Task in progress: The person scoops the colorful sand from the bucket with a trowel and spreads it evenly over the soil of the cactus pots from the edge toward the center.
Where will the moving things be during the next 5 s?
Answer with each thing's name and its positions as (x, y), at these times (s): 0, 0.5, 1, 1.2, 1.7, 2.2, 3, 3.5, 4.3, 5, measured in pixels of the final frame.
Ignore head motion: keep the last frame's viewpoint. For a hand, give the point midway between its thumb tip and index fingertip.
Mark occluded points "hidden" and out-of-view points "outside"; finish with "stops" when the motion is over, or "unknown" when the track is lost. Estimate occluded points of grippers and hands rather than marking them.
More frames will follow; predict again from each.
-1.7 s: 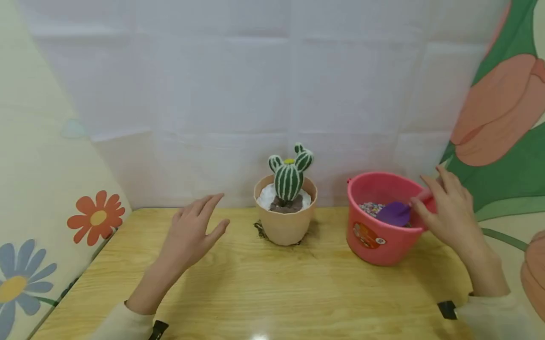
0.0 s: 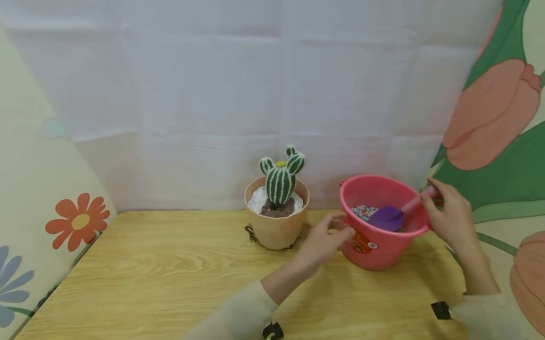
purple trowel with pink handle: (402, 210) (399, 209) (392, 207) (392, 208) (397, 202) (402, 196) (395, 202) (389, 206) (394, 206) (400, 203)
left hand: (333, 220) (330, 205) stops
right hand: (406, 185) (401, 183) (385, 185) (384, 184) (390, 181) (391, 185) (387, 188) (386, 189) (381, 193) (390, 190)

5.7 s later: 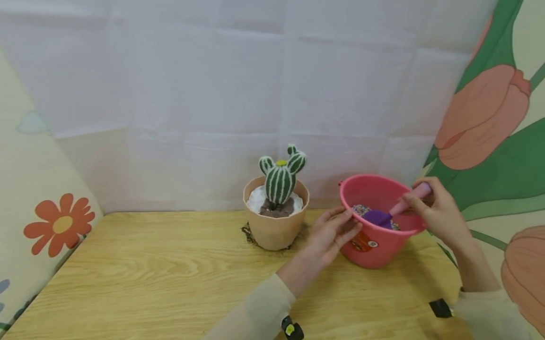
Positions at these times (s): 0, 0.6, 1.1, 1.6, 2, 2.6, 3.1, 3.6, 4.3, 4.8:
purple trowel with pink handle: (391, 213) (395, 207) (387, 209) (395, 212) (396, 211) (395, 213) (394, 208) (388, 209) (380, 219) (387, 214)
right hand: (389, 190) (386, 189) (389, 188) (389, 194) (385, 200) (382, 208) (383, 201) (377, 206) (369, 217) (378, 211)

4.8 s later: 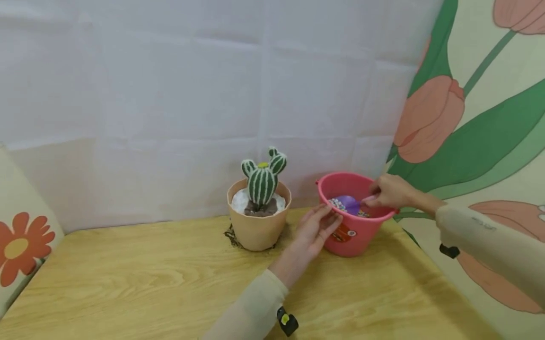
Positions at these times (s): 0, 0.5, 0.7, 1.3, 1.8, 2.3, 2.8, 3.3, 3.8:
purple trowel with pink handle: (359, 204) (363, 199) (365, 196) (372, 190) (370, 192) (353, 188) (332, 186) (315, 185) (304, 184)
left hand: (312, 204) (311, 205) (312, 205) (298, 199) (209, 166) (189, 174) (210, 186) stops
right hand: (351, 202) (354, 200) (356, 201) (362, 196) (359, 198) (349, 194) (326, 193) (302, 192) (294, 190)

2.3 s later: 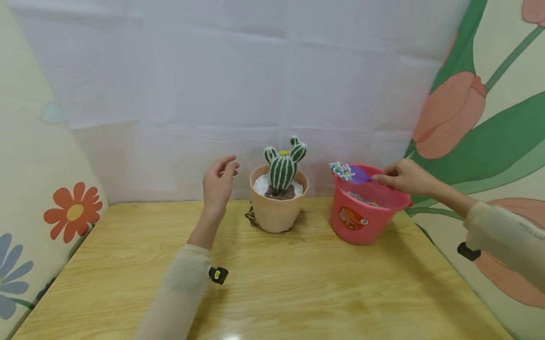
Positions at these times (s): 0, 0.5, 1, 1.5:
purple trowel with pink handle: (368, 178) (348, 175) (332, 174) (321, 173)
left hand: (218, 159) (235, 171) stops
right hand: (363, 184) (341, 182) (319, 180) (311, 178)

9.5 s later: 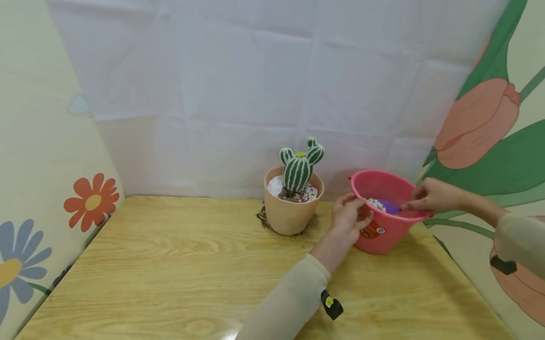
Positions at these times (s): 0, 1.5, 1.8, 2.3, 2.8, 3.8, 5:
purple trowel with pink handle: (398, 209) (407, 202) (411, 200) (410, 195) (405, 190) (355, 193) (325, 196)
left hand: (342, 194) (345, 201) (338, 206) (289, 183) (251, 168) (251, 176) (250, 176)
right hand: (394, 210) (398, 207) (401, 206) (401, 201) (394, 196) (354, 196) (321, 195)

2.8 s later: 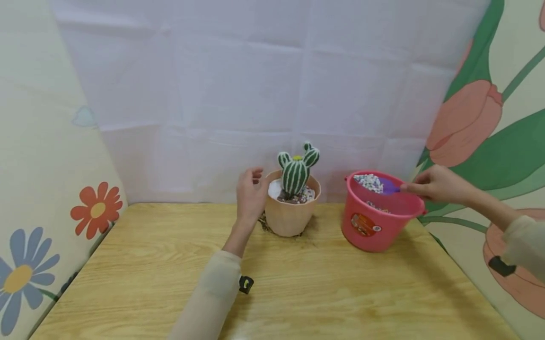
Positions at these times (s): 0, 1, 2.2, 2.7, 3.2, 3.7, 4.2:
purple trowel with pink handle: (398, 188) (351, 193) (322, 196) (316, 198) (309, 198) (300, 195) (303, 188)
right hand: (388, 194) (350, 195) (318, 196) (312, 198) (305, 199) (292, 198) (292, 191)

